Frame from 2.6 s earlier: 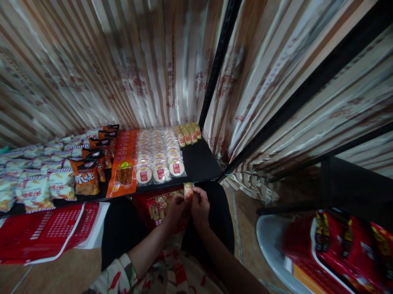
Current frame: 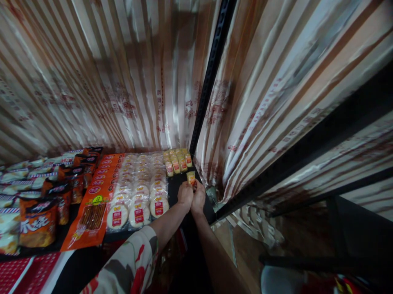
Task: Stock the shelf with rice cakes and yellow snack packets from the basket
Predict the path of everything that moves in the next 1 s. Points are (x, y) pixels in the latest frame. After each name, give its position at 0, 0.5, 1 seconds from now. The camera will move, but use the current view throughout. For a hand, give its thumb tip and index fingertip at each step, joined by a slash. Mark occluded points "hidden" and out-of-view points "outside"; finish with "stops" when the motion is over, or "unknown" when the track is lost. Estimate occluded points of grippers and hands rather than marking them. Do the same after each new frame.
yellow snack packet: (191, 179) (193, 168) (192, 162)
left hand: (189, 184)/(192, 185) (191, 175)/(193, 173) (192, 170)/(193, 167)
right hand: (194, 188)/(195, 180) (194, 177)/(196, 171) (193, 172)/(193, 168)

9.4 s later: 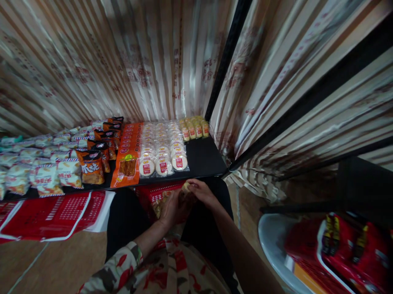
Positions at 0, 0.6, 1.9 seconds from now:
yellow snack packet: (185, 189) (188, 183) (202, 161)
left hand: (185, 202)/(184, 191) (187, 190)/(190, 184) (200, 169)/(200, 165)
right hand: (188, 186)/(185, 184) (193, 176)/(190, 175) (206, 169)/(205, 167)

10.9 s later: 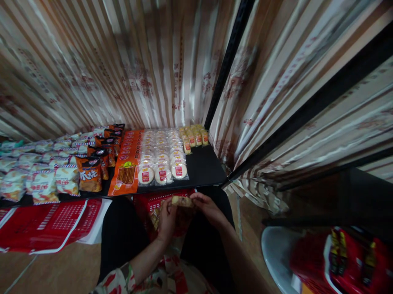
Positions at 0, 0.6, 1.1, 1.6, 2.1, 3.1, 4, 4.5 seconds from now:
yellow snack packet: (182, 201) (195, 188) (201, 180) (203, 176) (203, 173) (208, 167) (202, 154) (197, 145)
left hand: (173, 204)/(173, 199) (188, 185)/(185, 178) (195, 181)/(194, 179) (193, 174)/(198, 177) (200, 177)/(197, 175) (202, 168)/(204, 163) (201, 156)/(200, 148) (200, 152)/(202, 151)
right hand: (192, 199)/(191, 200) (202, 194)/(199, 186) (205, 188)/(205, 182) (211, 183)/(208, 176) (212, 176)/(213, 167) (209, 171)/(215, 161) (204, 161)/(204, 155) (200, 151)/(199, 145)

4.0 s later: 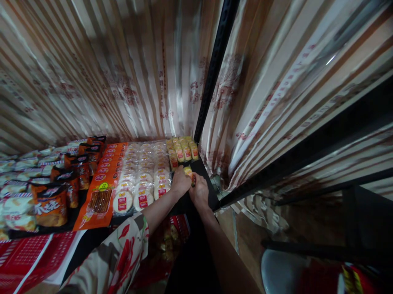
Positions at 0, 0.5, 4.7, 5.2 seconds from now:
yellow snack packet: (189, 174) (184, 162) (182, 161) (182, 161)
right hand: (192, 182)/(192, 174) (187, 168)/(187, 162) unknown

